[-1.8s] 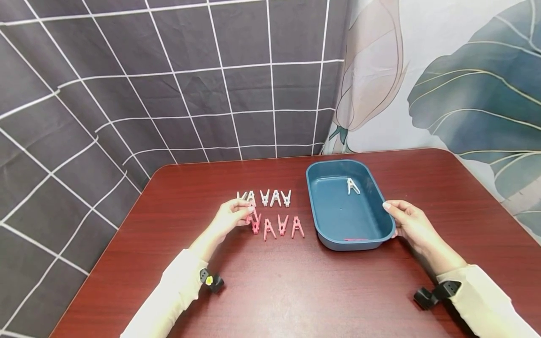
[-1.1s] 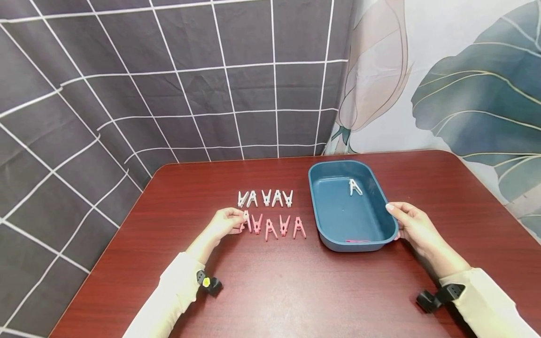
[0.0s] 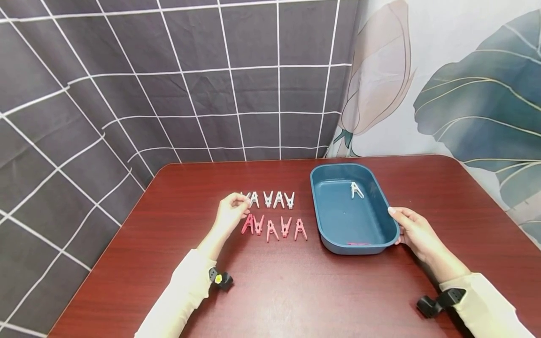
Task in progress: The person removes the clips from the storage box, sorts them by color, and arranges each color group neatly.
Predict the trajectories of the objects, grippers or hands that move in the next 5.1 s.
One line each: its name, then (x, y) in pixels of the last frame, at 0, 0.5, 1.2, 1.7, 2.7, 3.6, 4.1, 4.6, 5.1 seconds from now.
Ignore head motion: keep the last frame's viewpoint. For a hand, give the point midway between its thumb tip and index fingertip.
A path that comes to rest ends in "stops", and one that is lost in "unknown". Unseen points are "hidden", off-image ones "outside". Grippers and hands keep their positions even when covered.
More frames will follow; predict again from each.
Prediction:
left hand: (252, 203) (275, 190) (306, 182) (317, 182) (346, 173) (363, 179) (367, 185) (368, 187) (370, 183)

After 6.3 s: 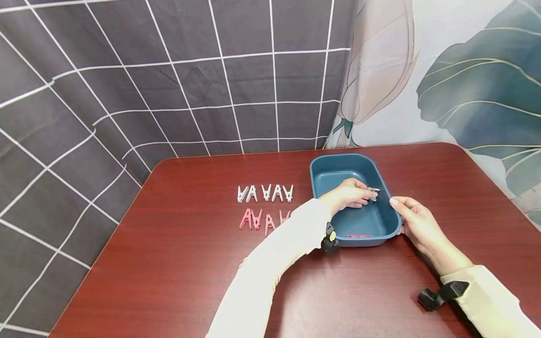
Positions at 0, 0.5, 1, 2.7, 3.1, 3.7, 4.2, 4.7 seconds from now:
white clothespin: (373, 192) (373, 189) (375, 187) (359, 226) (359, 226) (358, 230) (359, 231) (364, 216)
left hand: (379, 194) (378, 193) (382, 191) (373, 203) (367, 201) (367, 225) (371, 225) (375, 210)

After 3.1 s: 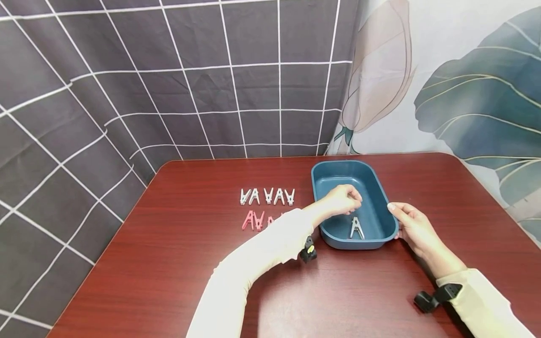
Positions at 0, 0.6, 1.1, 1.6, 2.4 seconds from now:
white clothespin: (357, 227) (357, 232) (358, 233) (363, 218) hidden
left hand: (366, 205) (366, 228) (370, 228) (374, 213) unknown

